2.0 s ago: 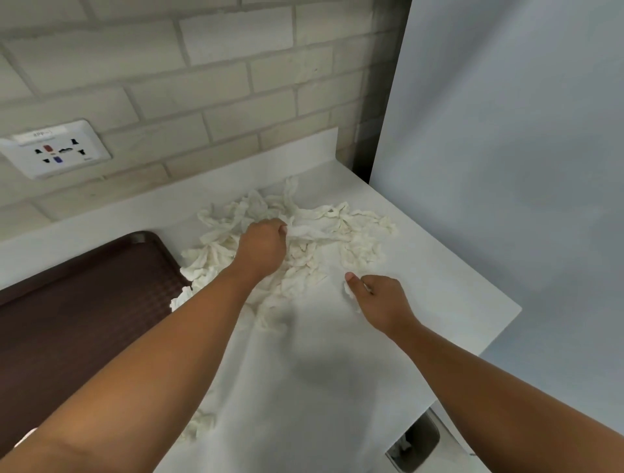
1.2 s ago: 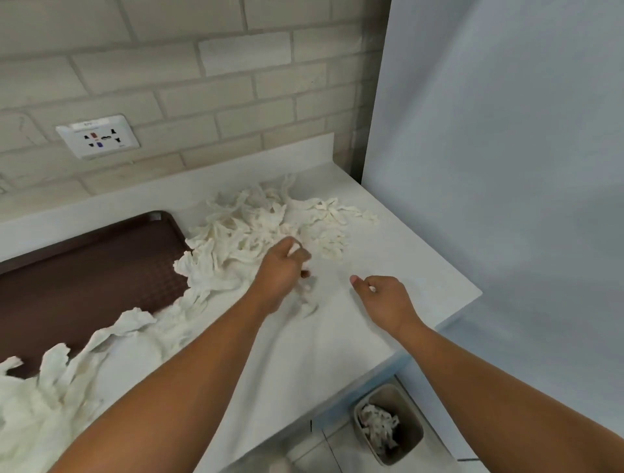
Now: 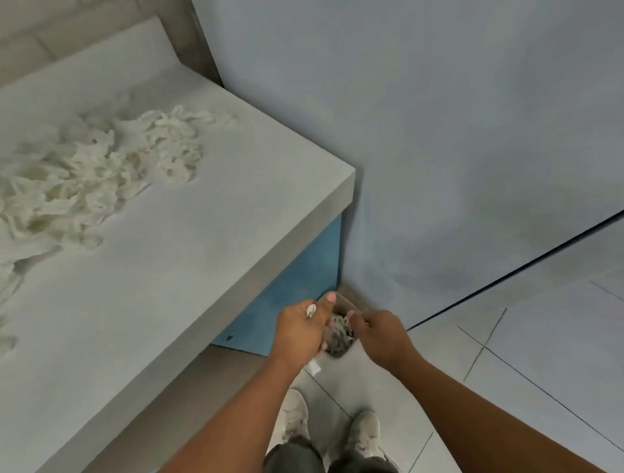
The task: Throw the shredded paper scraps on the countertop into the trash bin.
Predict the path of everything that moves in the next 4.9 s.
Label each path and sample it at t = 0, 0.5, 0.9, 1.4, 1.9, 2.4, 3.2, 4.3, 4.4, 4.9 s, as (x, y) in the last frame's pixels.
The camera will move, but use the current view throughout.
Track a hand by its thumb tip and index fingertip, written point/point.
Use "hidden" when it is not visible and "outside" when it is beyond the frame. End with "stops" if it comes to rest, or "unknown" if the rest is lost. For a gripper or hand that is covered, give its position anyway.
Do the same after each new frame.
crumpled white paper strip: (313, 341) (320, 351) (329, 332) hidden hidden hidden hidden hidden hidden hidden
small white paper scrap: hidden hidden (363, 344) (345, 332) hidden hidden hidden hidden hidden hidden
left hand: (334, 295)/(326, 329) (320, 314)/(319, 329) (326, 316)/(330, 318) (324, 315)/(324, 317) (329, 319)/(325, 316) (349, 307)/(345, 287) (126, 282)/(119, 256) outside outside outside
right hand: (351, 310)/(367, 338) (363, 319)/(367, 341) (364, 341)/(365, 346) (346, 332)/(341, 326) (345, 339)/(342, 330) (362, 309)/(356, 296) (187, 278)/(179, 253) outside outside outside

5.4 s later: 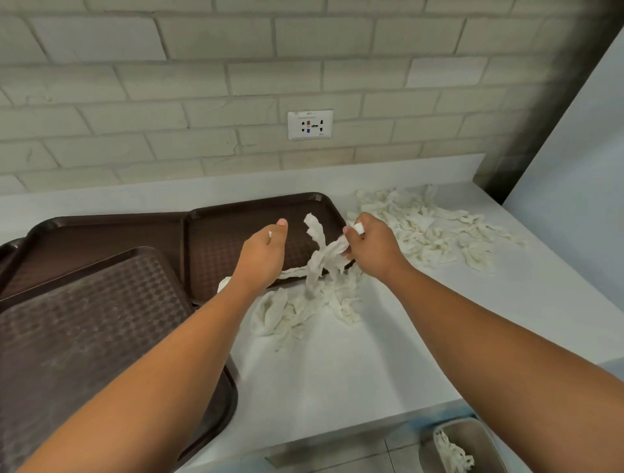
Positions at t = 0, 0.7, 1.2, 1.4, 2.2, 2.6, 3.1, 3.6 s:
crumpled white paper scrap: (270, 235) hidden hidden hidden (517, 452) (474, 451) hidden hidden
crumpled white paper strip: (341, 244) (429, 279) outside outside outside outside outside (490, 460)
left hand: (283, 219)/(278, 250) (371, 236)/(358, 264) (602, 320)/(542, 336) outside/(623, 383) (507, 457)/(523, 459) (475, 455)/(482, 450) (468, 450)/(472, 445) (456, 453)/(459, 443)
right hand: (348, 225)/(353, 235) (425, 221)/(432, 239) outside outside outside outside outside (483, 457)/(493, 451)

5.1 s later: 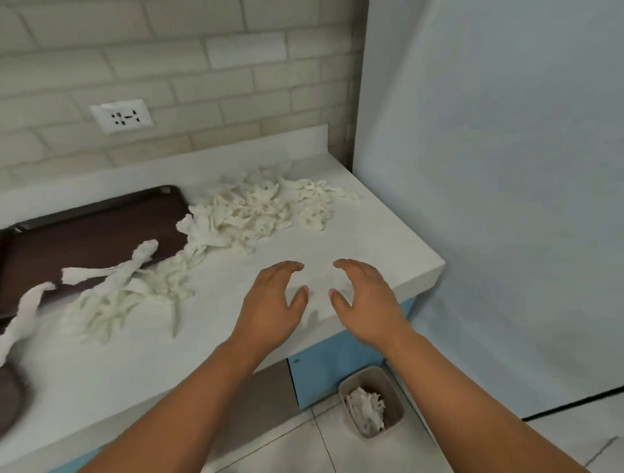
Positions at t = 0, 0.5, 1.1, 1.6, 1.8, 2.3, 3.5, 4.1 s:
twisted white paper strip: (135, 261) (135, 261) (135, 262) (137, 253) (134, 255) (152, 236) hidden (377, 407)
small white paper scrap: hidden hidden (154, 281) (167, 263) (183, 258) (231, 266) hidden (421, 415)
left hand: (304, 288)/(301, 265) (130, 293)/(130, 279) (114, 265)/(127, 266) (129, 267)/(137, 259) (124, 253)/(132, 253) (163, 217)/(160, 225) (422, 337)/(406, 352) (376, 404)/(383, 403)
right hand: (332, 288)/(335, 261) (159, 304)/(168, 286) (166, 284)/(166, 283) (176, 264)/(175, 275) (185, 255)/(186, 266) (229, 238)/(231, 254) (471, 335)/(475, 364) (427, 417)/(418, 412)

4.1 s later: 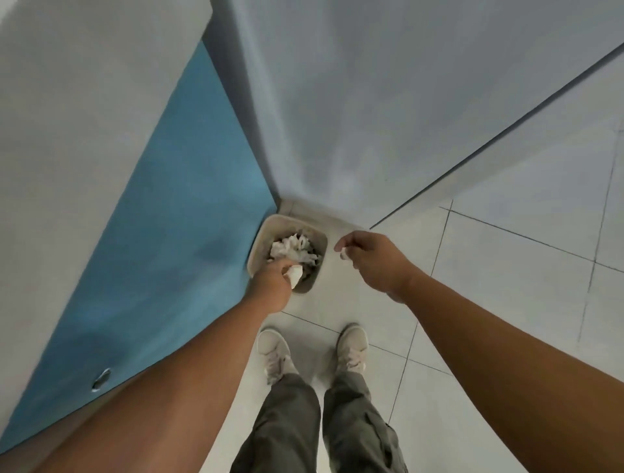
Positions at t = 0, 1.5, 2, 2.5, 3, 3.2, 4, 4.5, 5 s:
left hand: (289, 276)/(297, 263) (277, 260)/(278, 248) (283, 243)/(282, 217) unknown
right hand: (352, 250)/(338, 252) (314, 269)/(319, 250) (329, 239)/(327, 204) unknown

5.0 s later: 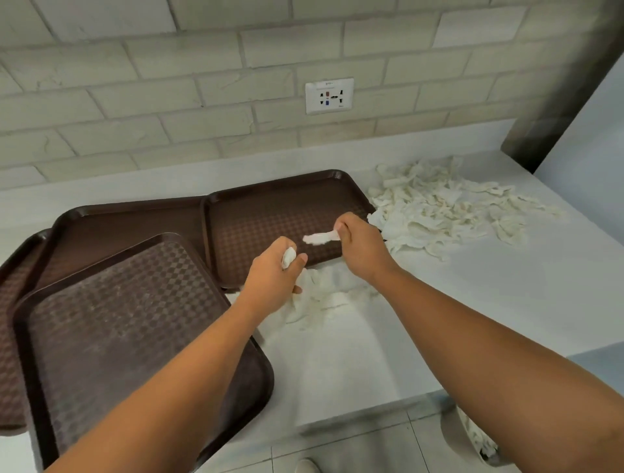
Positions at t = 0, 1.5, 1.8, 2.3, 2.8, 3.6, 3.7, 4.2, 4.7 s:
white paper strip with wide end: (289, 257) hidden (570, 424) (505, 434) hidden hidden hidden hidden hidden
long white paper strip: (323, 237) hidden hidden outside (518, 468) (523, 462) (541, 462) hidden hidden
left hand: (304, 252)/(296, 259) outside (579, 430)/(572, 446) (501, 436)/(504, 431) (493, 431)/(495, 424) (509, 429)/(508, 416) (531, 432)/(528, 419) outside outside
right hand: (340, 220)/(337, 230) outside outside outside (537, 470)/(529, 463) (532, 454)/(529, 443) (551, 454)/(549, 442) outside outside

